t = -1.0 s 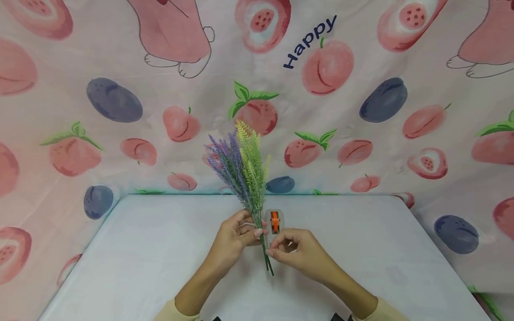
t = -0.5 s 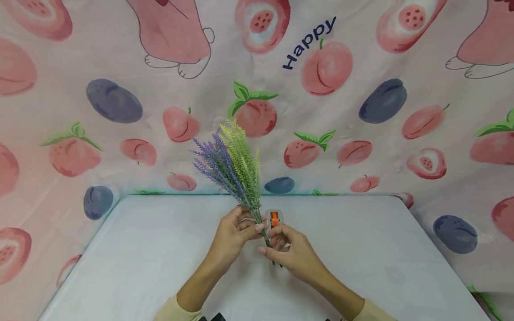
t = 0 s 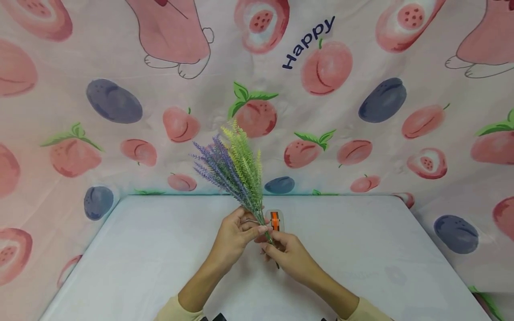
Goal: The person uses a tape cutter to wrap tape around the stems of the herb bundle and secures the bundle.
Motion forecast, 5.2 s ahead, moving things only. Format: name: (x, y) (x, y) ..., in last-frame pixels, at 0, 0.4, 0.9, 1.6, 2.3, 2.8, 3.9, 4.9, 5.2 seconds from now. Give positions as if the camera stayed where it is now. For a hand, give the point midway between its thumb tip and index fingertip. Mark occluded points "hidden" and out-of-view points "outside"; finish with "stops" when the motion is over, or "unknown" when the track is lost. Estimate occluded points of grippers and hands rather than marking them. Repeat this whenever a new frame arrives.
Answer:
right hand: (260, 242) (258, 249) (262, 250) (270, 248) (268, 246) (266, 247) (264, 245) (259, 250) (259, 250)

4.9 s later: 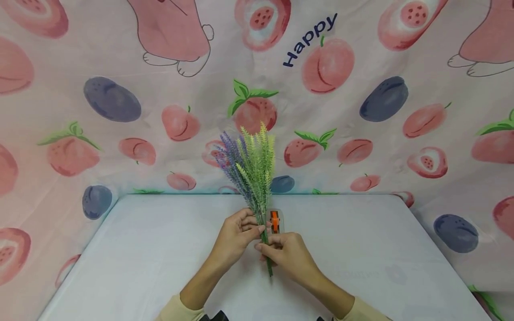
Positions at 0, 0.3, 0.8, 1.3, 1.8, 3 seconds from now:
purple and green herb bundle: (258, 194) (258, 196) (254, 196) (250, 200) (245, 208) (229, 233)
left hand: (264, 222) (264, 222) (259, 222) (252, 219) (243, 218) (225, 233)
right hand: (260, 250) (259, 251) (258, 247) (254, 249) (250, 252) (235, 264)

